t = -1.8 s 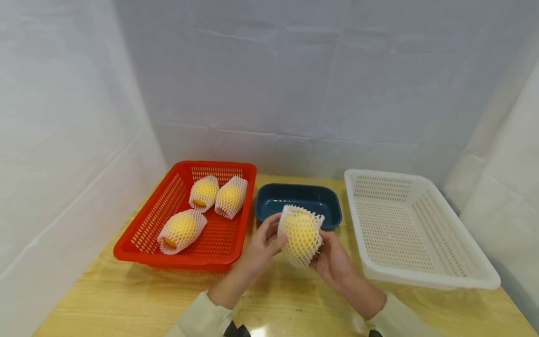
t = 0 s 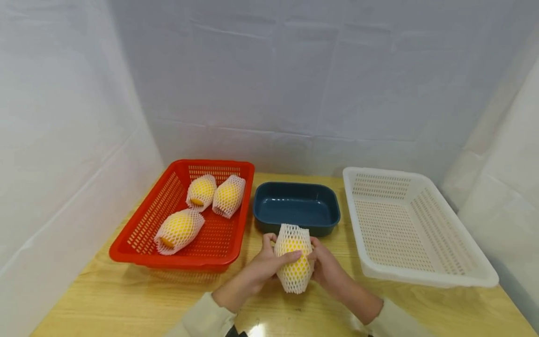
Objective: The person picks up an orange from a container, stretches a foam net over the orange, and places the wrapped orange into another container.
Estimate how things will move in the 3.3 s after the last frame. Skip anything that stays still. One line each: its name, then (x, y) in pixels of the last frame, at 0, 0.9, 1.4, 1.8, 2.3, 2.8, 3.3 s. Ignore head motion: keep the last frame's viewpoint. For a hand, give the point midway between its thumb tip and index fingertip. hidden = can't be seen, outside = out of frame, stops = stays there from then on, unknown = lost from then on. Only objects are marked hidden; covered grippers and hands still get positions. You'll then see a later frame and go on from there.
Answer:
orange in white foam net: (294, 257) (300, 251) (292, 247) (236, 208) (202, 204) (210, 225) hidden
left hand: (283, 242) (285, 235) (280, 230) (227, 192) (207, 191) (219, 210) unknown
right hand: (296, 243) (295, 238) (288, 233) (262, 215) (223, 231) (224, 232) unknown

